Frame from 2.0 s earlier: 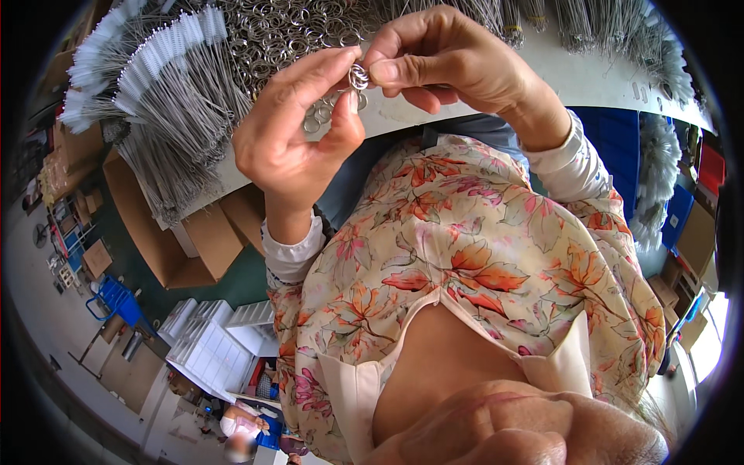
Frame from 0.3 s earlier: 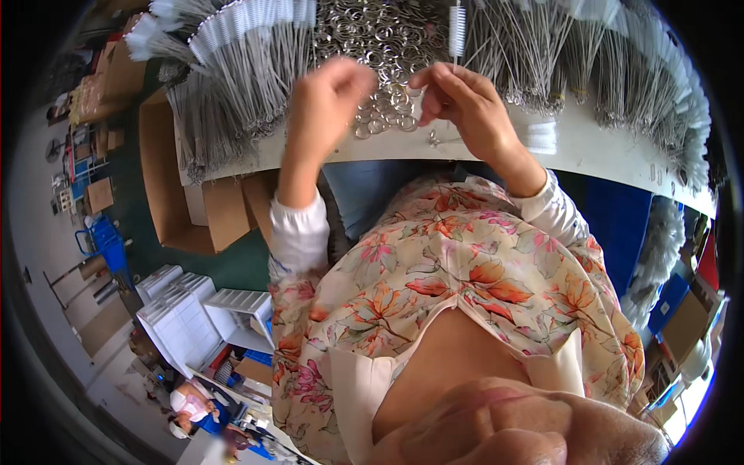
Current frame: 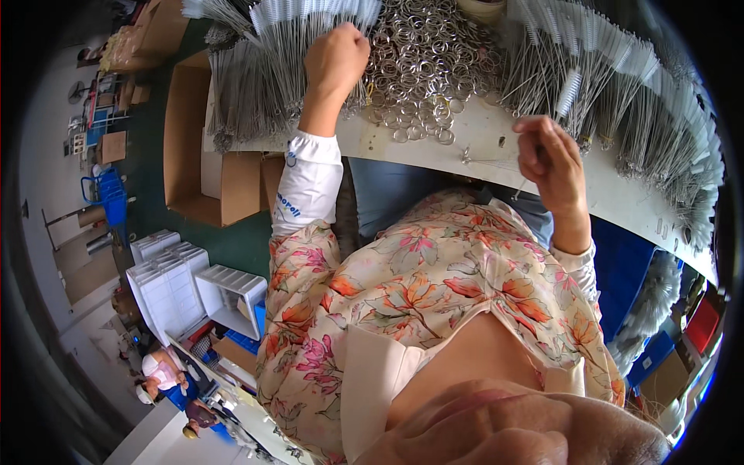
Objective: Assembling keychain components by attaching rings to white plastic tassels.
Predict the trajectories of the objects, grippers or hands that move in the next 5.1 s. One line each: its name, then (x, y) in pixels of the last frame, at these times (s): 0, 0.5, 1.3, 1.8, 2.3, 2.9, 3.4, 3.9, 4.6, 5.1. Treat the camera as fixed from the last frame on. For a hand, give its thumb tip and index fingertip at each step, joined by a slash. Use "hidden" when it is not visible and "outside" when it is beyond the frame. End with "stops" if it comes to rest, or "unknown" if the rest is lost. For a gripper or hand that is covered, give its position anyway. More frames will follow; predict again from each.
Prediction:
second bunch of white wire brushes: (556, 120) (674, 171) hidden hidden hidden (525, 37) (527, 69) (560, 157) (522, 157) (522, 186)
thin white wire brushes: hidden (238, 104) (181, 126) (218, 64) (249, 79) (251, 66) (489, 36) (559, 140) (508, 133) (522, 186)
left hand: (359, 40)/(352, 44) (251, 95)/(244, 96) (190, 125)/(195, 104) (210, 104)/(220, 90) (267, 74)/(265, 82) (253, 52)/(269, 44) (513, 97)/(502, 60) (542, 123)/(537, 115) (495, 157)/(486, 58) (506, 182)/(512, 164)
right hand: (547, 121)/(516, 128) (669, 167)/(661, 162) (713, 169)/(709, 167) (616, 1)/(634, 11) unknown

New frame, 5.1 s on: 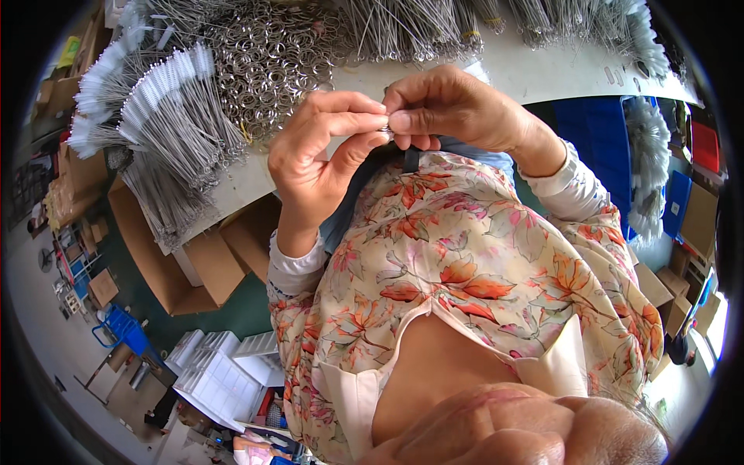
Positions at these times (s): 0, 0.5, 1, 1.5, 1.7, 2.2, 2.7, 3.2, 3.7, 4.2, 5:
first bunch of white wire brushes: (467, 70) (434, 94) (426, 103) (379, 151) (370, 138) (352, 135) (341, 155) (305, 198) (271, 281) (271, 215) hidden
metal key ring: (356, 127) (354, 124) (324, 130) (321, 127) (319, 112) (306, 104) (311, 129) (269, 183) (258, 253) hidden hidden
second bunch of white wire brushes: (407, 126) (605, 105) (372, 129) (376, 137) (352, 111) (344, 123) (356, 148) (314, 197) (275, 275) (272, 213) hidden
thin white wire brushes: (407, 126) (605, 105) hidden hidden hidden hidden hidden hidden hidden hidden hidden
left hand: (386, 133)/(377, 113) (355, 127)/(343, 126) (313, 133)/(317, 123) (321, 132)/(312, 103) (322, 119)/(300, 88) (309, 108)/(301, 78) (297, 125)/(303, 115) (250, 172)/(262, 160) (255, 249)/(260, 247) (294, 187)/(289, 185) (99, 90)/(100, 95)
right hand: (394, 121)/(389, 134) (546, 79)/(545, 77) (358, 135)/(352, 130) (358, 122)/(353, 132) (340, 92)/(335, 104) (332, 107)/(330, 105) (330, 117)/(323, 114) (296, 180)/(290, 173) (327, 176)/(322, 173) (347, 183)/(343, 179) (315, 52)/(300, 48)

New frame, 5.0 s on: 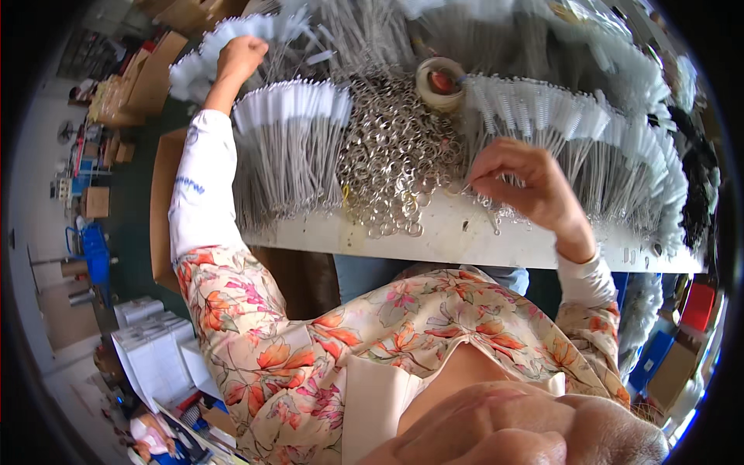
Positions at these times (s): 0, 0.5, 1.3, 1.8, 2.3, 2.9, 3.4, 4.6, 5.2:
third bunch of white wire brushes: (246, 44) (224, 1) (311, 13) (324, 91) (418, 214) (402, 217) (465, 117) (490, 322) (468, 250)
left hand: (267, 48)/(263, 52) (235, 9)/(238, 12) (324, 26)/(322, 32) (319, 103)/(356, 85) (410, 223)/(427, 233) (405, 236)/(419, 245) (478, 146)/(473, 117) (435, 303)/(440, 300) (398, 199)/(399, 200)
right hand: (478, 184)/(472, 176) (481, 31)/(490, 39) (565, 27)/(565, 31) (534, 26)/(544, 28) (627, 33)/(625, 29) (631, 20)/(628, 16) (463, 153)/(442, 136) (464, 315)/(461, 322) (453, 245)/(447, 237)

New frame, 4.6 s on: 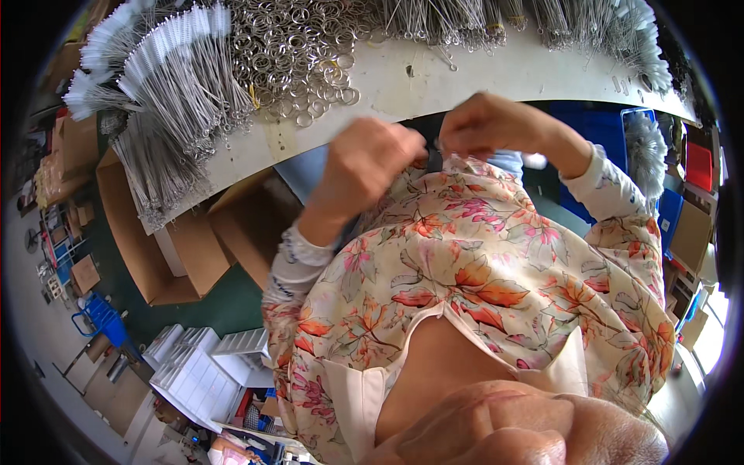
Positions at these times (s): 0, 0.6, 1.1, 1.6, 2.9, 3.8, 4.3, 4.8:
third bunch of white wire brushes: (488, 151) (420, 68) (437, 84) (474, 62) (376, 93) (375, 99) (427, 76) (432, 85)
metal key ring: hidden (318, 56) (351, 73) (357, 102) (342, 86) (344, 90) (342, 109) (342, 115)
left hand: (413, 152)/(415, 143) (313, 49)/(317, 53) (339, 75)/(339, 60) (341, 104)/(351, 80) (336, 92)/(332, 61) (344, 101)/(335, 67) (205, 56)/(194, 60) (199, 54)/(196, 61)
right hand: (452, 150)/(453, 164) (398, 65)/(388, 63) (373, 102)/(364, 94) (394, 121)/(383, 107) (363, 82)/(359, 88) (367, 97)/(363, 98) (368, 109)/(357, 102) outside

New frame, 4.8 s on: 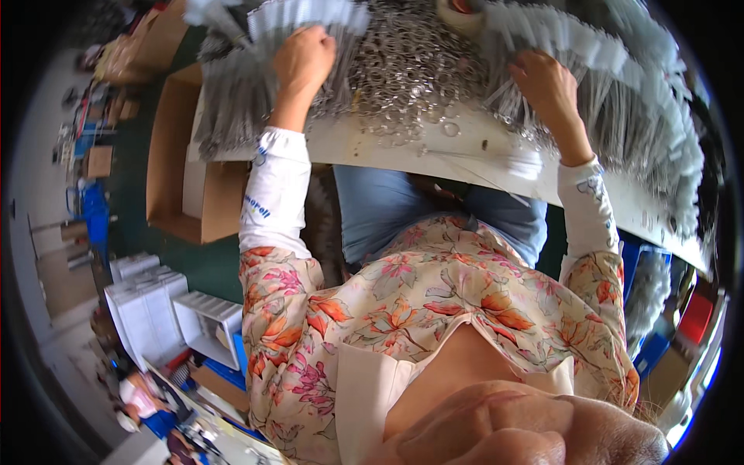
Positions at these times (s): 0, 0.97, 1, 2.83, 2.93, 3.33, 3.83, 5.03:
third bunch of white wire brushes: (491, 159) (491, 159) (491, 159) (491, 159) (491, 159) (491, 159) (491, 159) (486, 178)
metal key ring: (422, 151) (422, 151) (422, 151) hidden hidden hidden hidden (458, 125)
fourth bunch of white wire brushes: hidden (637, 102) (637, 104) (439, 102) (469, 170) (529, 152) (520, 192) (474, 177)
left hand: (329, 36)/(322, 41) (235, 104)/(234, 110) (234, 105)/(234, 110) (474, 88)/(473, 77) (488, 104)/(487, 94) (522, 151)/(493, 37) (508, 208)/(508, 185) (437, 138)/(456, 129)
right hand: (515, 66)/(524, 65) (636, 106)/(638, 104) (631, 103)/(635, 100) (566, 100)/(527, 79) (547, 95)/(518, 88) (536, 137)/(523, 129) (508, 198)/(501, 210) (469, 168)/(460, 172)

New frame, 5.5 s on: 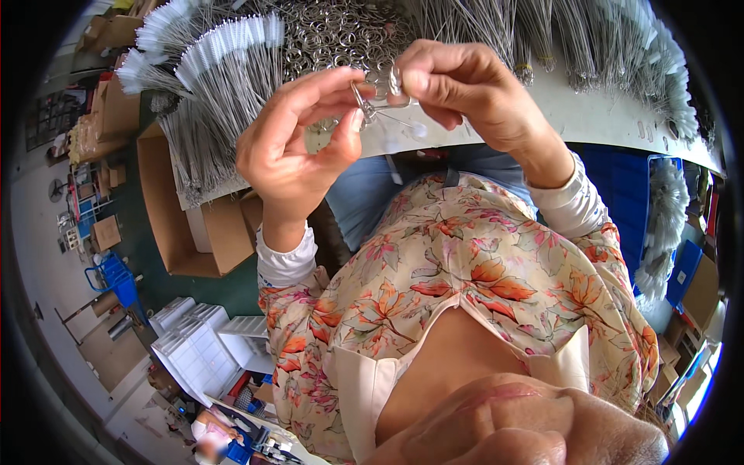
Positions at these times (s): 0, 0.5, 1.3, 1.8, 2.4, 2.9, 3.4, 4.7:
third bunch of white wire brushes: (395, 121) (365, 71) (373, 88) (380, 96) (397, 107) (391, 86) stops
metal key ring: (358, 96) (331, 38) (338, 48) (341, 53) (348, 48) (361, 45) (353, 49) (353, 46)
fourth bunch of white wire brushes: (409, 93) (354, 44) (368, 67) (379, 81) (394, 88) (397, 73) (393, 84) (399, 81)
left hand: (358, 105)/(349, 67) (332, 48)/(315, 15) (337, 53)/(323, 24) (339, 63)/(320, 24) (341, 58)/(336, 19) (354, 61)/(343, 21) (346, 59)/(334, 20) (330, 37)/(346, 33)
right hand: (405, 86)/(392, 99) (348, 23)/(346, 37) (362, 40)/(354, 47) (373, 62)/(368, 68) (378, 53)/(372, 67) (385, 32)/(375, 42) (382, 58)/(377, 69) (389, 55)/(379, 59)

